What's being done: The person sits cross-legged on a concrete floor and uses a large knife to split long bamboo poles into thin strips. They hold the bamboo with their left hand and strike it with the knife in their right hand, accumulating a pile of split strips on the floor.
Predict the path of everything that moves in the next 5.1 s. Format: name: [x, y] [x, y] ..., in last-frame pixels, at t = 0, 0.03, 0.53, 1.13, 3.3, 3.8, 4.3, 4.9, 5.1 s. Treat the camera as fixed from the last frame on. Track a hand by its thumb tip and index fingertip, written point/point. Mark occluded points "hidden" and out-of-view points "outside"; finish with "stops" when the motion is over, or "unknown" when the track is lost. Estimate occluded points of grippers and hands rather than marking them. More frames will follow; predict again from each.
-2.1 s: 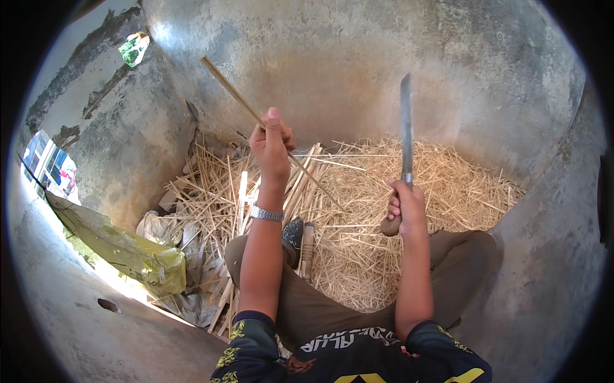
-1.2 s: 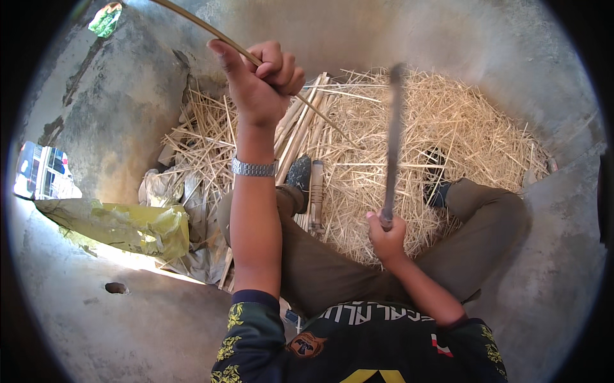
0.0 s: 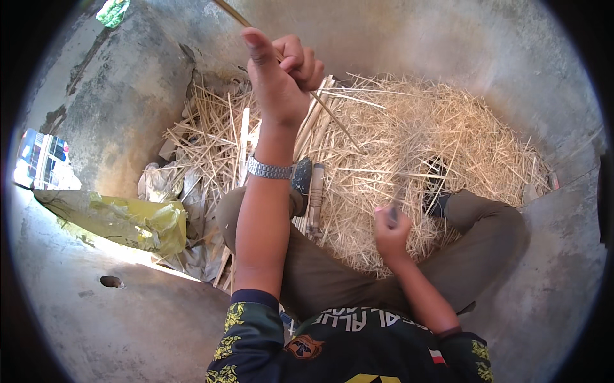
long thin bamboo strip: [318, 100] [320, 101] [305, 100] [312, 103] [292, 97] [285, 98] [297, 99] [306, 114] [301, 111]
large knife with wooden handle: [401, 177] [372, 190] [412, 147] [389, 170] [425, 144] [391, 145] [357, 157] [364, 164] [364, 160]
left hand: [234, 36]/[281, 73] [242, 34]/[285, 73] [221, 34]/[268, 60] [220, 34]/[263, 57] [204, 44]/[253, 65] [203, 37]/[255, 62] [214, 39]/[266, 63] [242, 6]/[281, 50] [229, 16]/[269, 53]
right hand: [379, 212]/[383, 219] [372, 216]/[377, 221] [373, 212]/[379, 224] [369, 219]/[373, 230] [372, 194]/[375, 204] [383, 195]/[388, 204] [369, 206]/[376, 215] stops

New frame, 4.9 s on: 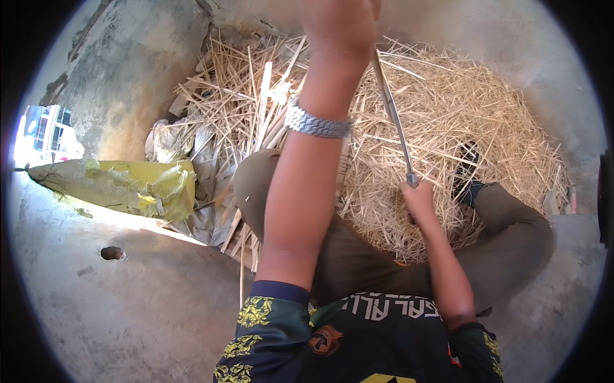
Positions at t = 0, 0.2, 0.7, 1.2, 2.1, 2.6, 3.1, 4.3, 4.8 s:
long thin bamboo strip: [377, 67] [368, 61] [359, 84] [376, 71] [312, 118] [286, 125] [248, 137] [395, 49] [414, 72]
large knife with wooden handle: [400, 136] [400, 131] [406, 124] [402, 138] [400, 117] [420, 104] [459, 123] [412, 133] [424, 140]
right hand: [404, 179]/[408, 190] [403, 183]/[409, 192] [407, 164]/[412, 172] [401, 174]/[403, 182] [410, 153]/[409, 153] [411, 145]/[413, 157] [444, 143]/[444, 148] [406, 197]/[411, 207] [405, 200]/[413, 211]

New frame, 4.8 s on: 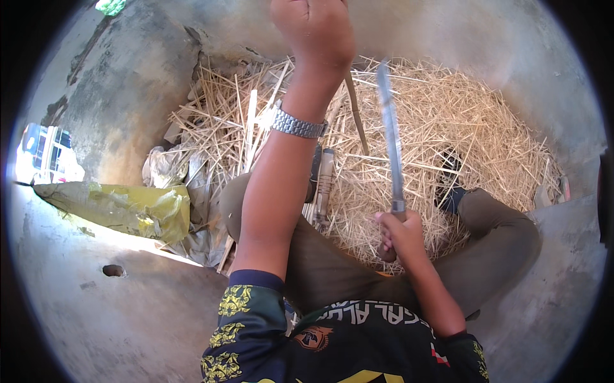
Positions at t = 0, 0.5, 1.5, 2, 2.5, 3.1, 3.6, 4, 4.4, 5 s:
large knife with wooden handle: [393, 153] [375, 160] [375, 157] [383, 156] [381, 153] [409, 143] [397, 141] [385, 162] [381, 173] [384, 163]
right hand: [379, 212]/[387, 221] [375, 216]/[384, 228] [372, 222]/[378, 230] [375, 216]/[383, 223] [382, 214]/[387, 222] [387, 203]/[392, 212] [384, 205]/[390, 214] [381, 205]/[387, 212] [371, 220]/[380, 226] [382, 216]/[388, 220]

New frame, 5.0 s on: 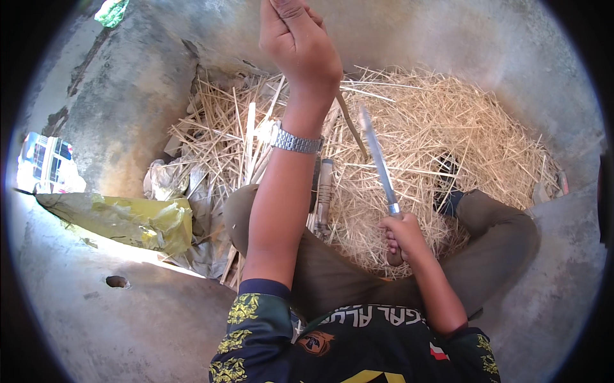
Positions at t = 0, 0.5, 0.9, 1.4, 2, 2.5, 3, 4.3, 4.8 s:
long thin bamboo strip: [343, 106] [337, 104] [341, 102] [351, 105] [341, 98] [264, 118] [239, 161] [350, 100] [361, 110]
large knife with wooden handle: [382, 170] [394, 168] [372, 178] [375, 172] [375, 179] [346, 146] [406, 155] [407, 144] [391, 154]
left hand: outside/[309, 12] outside/[294, 10] outside/[298, 14] outside/[314, 13] outside/[301, 8] [46, 114]/[74, 110] unknown
right hand: [382, 222]/[388, 226] [387, 218]/[392, 223] [373, 225]/[379, 232] [374, 216]/[378, 224] [379, 210]/[381, 214] [366, 191]/[368, 195] [390, 185]/[391, 190] [397, 209]/[405, 221] [390, 214]/[395, 228]

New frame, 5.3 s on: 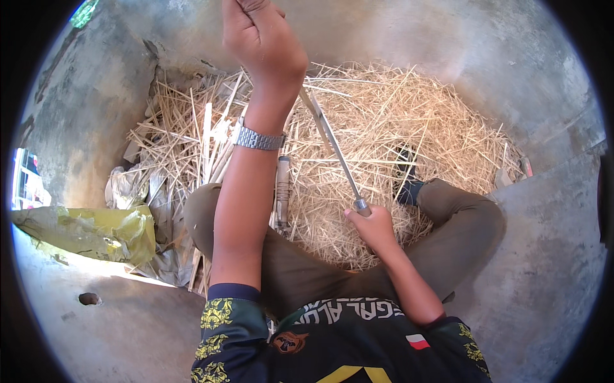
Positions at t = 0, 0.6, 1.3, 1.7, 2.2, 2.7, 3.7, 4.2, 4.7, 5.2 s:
long thin bamboo strip: [307, 101] [295, 110] [278, 113] [267, 112] [248, 111] [204, 170] [206, 112] [207, 96] [231, 147] [246, 161]
large knife with wooden handle: [341, 160] [346, 169] [339, 166] [341, 174] [325, 156] [317, 148] [232, 152] [312, 118] [342, 98] [365, 112]
left hand: outside/[271, 6] outside/[263, 6] outside outside outside/[218, 4] unknown
right hand: [350, 211]/[359, 223] [350, 216]/[363, 222] [340, 201]/[351, 207] [343, 198]/[347, 203] [330, 189]/[334, 193] [318, 190]/[321, 197] [306, 179]/[312, 170] [322, 162]/[325, 156] [353, 148]/[349, 146] [361, 154]/[362, 154]

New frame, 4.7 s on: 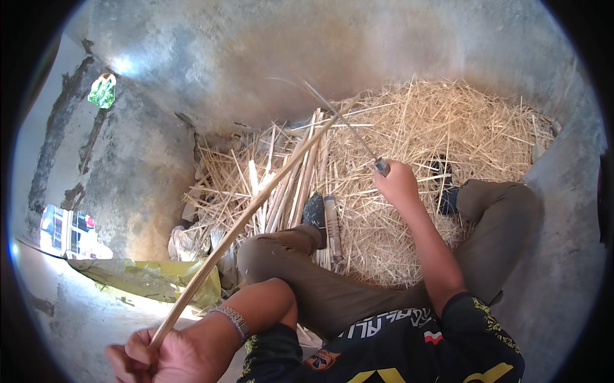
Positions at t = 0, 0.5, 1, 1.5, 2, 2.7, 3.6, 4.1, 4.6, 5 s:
long thin bamboo strip: [259, 201] [275, 209] [254, 233] [204, 207] [266, 143] [305, 169] [289, 146] [275, 141] [291, 149] [292, 152]
large knife with wooden handle: [353, 132] [380, 137] [446, 145] [413, 102] [411, 125] [376, 200] [363, 189] [357, 191] [360, 195] [422, 154]
left hand: outside outside outside/[123, 381] [77, 258]/[91, 227] [183, 91]/[206, 88] [208, 88]/[236, 94] [187, 97]/[232, 103] [182, 109]/[227, 111] [214, 91]/[251, 108] [213, 97]/[254, 109]
right hand: [375, 175]/[373, 174] [388, 178]/[390, 177] [435, 161]/[436, 166] [409, 141]/[416, 152] [394, 187]/[405, 202] [377, 238]/[387, 243] [384, 238]/[393, 246] [382, 237]/[390, 243] [380, 234]/[387, 244] [387, 223]/[397, 231]

